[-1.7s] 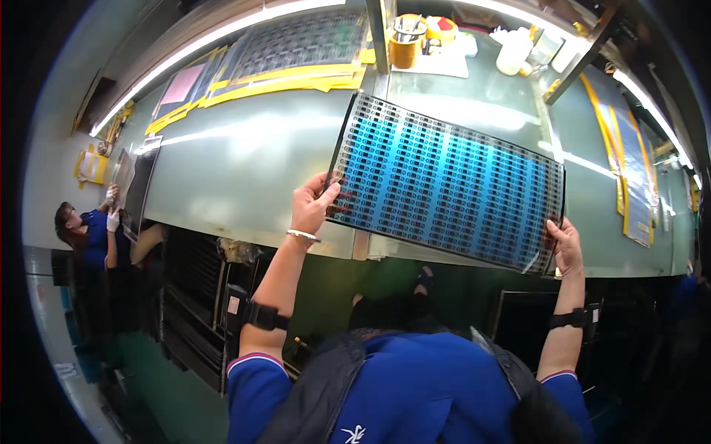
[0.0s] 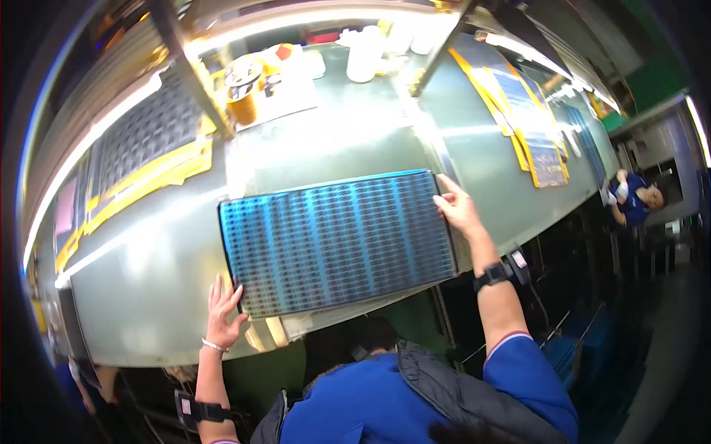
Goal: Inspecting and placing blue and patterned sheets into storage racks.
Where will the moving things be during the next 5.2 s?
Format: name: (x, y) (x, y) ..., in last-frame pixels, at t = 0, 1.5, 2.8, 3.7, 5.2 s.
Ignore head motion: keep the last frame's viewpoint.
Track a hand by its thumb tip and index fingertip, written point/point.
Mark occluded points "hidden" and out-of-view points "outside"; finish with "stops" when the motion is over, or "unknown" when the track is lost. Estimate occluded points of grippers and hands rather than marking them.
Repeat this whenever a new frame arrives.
long blue panel with patterned film: (339, 242) (335, 243) (345, 230) (338, 227) (319, 240)
left hand: (243, 319)/(241, 288) (258, 303)/(251, 280) (256, 219)/(235, 202) (236, 247)/(207, 243) (241, 262)/(209, 254)
right hand: (441, 201)/(445, 181) (425, 188)/(431, 169) (451, 266)/(458, 226) (441, 216)/(447, 190) (397, 207)/(407, 183)

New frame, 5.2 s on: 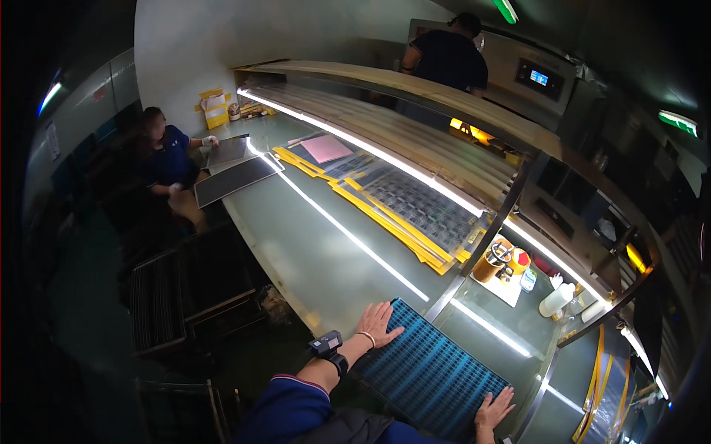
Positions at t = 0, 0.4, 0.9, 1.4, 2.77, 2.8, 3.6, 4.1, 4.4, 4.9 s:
long blue panel with patterned film: (431, 372) (427, 371) (414, 372) (418, 367) (691, 267) (683, 276) (670, 279) hidden hidden hidden
clear film with black circle pattern: hidden hidden hidden hidden (658, 328) (658, 328) (641, 336) (495, 443) (439, 421) (381, 319)
plain blue panel: hidden hidden hidden hidden hidden hidden (638, 334) (495, 442) (439, 420) (382, 319)
left hand: (400, 329)/(390, 304) (356, 376)/(353, 349) (342, 352)/(338, 331) (303, 350)/(302, 335) (314, 379)/(312, 368) (314, 382)/(310, 371) (316, 394)/(313, 383) (428, 428)/(424, 428) (377, 425)/(390, 413) (308, 319)/(319, 302)
right hand: (491, 396)/(509, 390) outside/(475, 437) outside/(449, 441) (458, 441)/(451, 428) (686, 312)/(684, 312) (684, 311)/(683, 311) (630, 366)/(630, 361) outside outside outside

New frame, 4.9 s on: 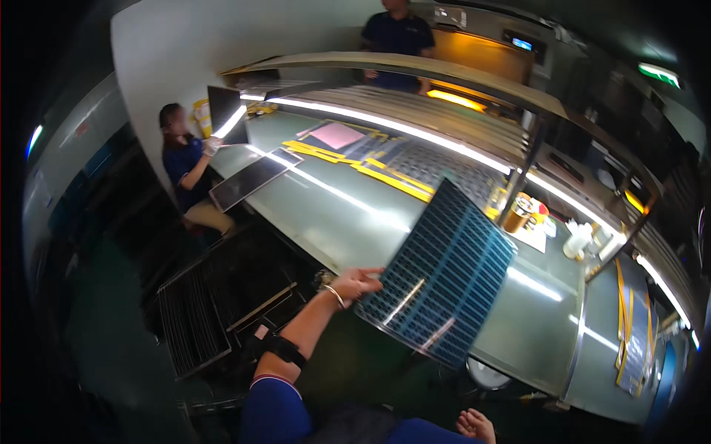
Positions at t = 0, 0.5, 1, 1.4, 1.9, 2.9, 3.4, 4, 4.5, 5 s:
clear film with black circle pattern: (441, 275) (426, 264) (426, 264) (426, 264) (426, 264) (426, 264) (419, 267) (412, 276) (417, 272) (417, 272)
plain blue panel: (441, 275) (426, 264) (426, 264) (426, 264) (426, 264) (426, 264) (419, 267) (412, 276) stops
plain blue panel: hidden hidden hidden hidden hidden hidden (542, 347) (544, 328) (569, 335) (541, 332)
left hand: (379, 288)/(383, 271) (437, 329)/(431, 309) (467, 336)/(467, 317) (478, 389)/(486, 375) outside (442, 418)/(441, 411) (399, 323)/(398, 329) (415, 346)/(411, 355) (501, 314)/(508, 300) (487, 308)/(484, 311)
right hand: (470, 415)/(468, 410) outside outside unknown

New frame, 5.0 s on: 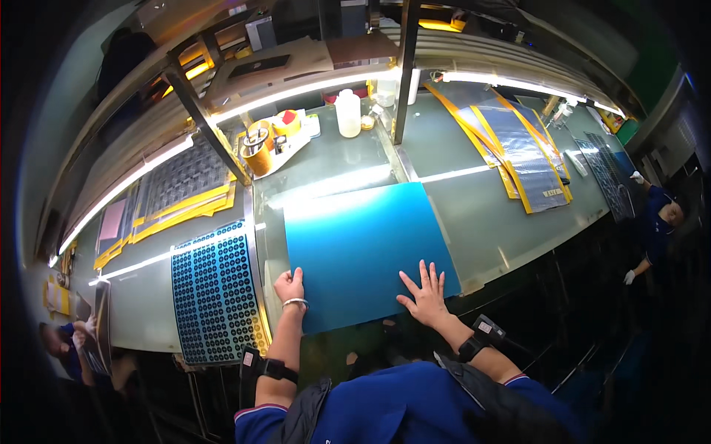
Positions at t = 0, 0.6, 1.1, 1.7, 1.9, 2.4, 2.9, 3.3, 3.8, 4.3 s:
clear film with black circle pattern: (216, 294) (216, 294) (216, 298) (212, 301) (153, 251) (348, 284) (363, 260) (361, 246) stops
left hand: (300, 266)/(300, 270) (279, 354)/(263, 339) (275, 361)/(269, 351) (262, 340)/(255, 327) (256, 328)/(245, 314) (304, 345)/(310, 343) (304, 307)/(279, 273) (312, 312)/(306, 284) (315, 319)/(306, 285) (316, 323)/(306, 284)
right hand: (400, 297)/(403, 273) (336, 283)/(332, 262) (256, 303)/(246, 293) (240, 298)/(238, 300) (174, 265)/(166, 267) (367, 355)/(354, 346) (447, 281)/(445, 275) (448, 256)/(450, 246) stops

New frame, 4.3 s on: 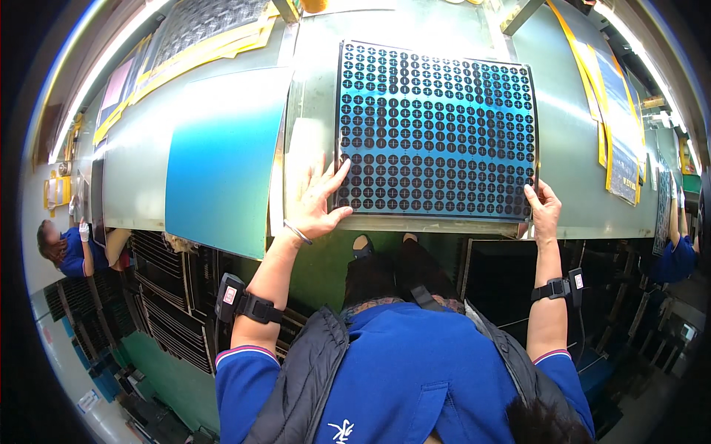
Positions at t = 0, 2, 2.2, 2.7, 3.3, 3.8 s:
clear film with black circle pattern: (437, 131) (445, 128) (439, 128) (443, 132) (445, 131) (425, 141)
left hand: (348, 213)/(348, 161) (346, 214)/(339, 178) (380, 156)/(366, 124) (360, 74)/(347, 53) (359, 77)/(344, 55) (360, 82)/(333, 56)
right hand: (527, 187)/(531, 176) (505, 92)/(515, 80) (506, 91)/(519, 79) (500, 128)/(522, 101) (499, 225)/(512, 183) unknown

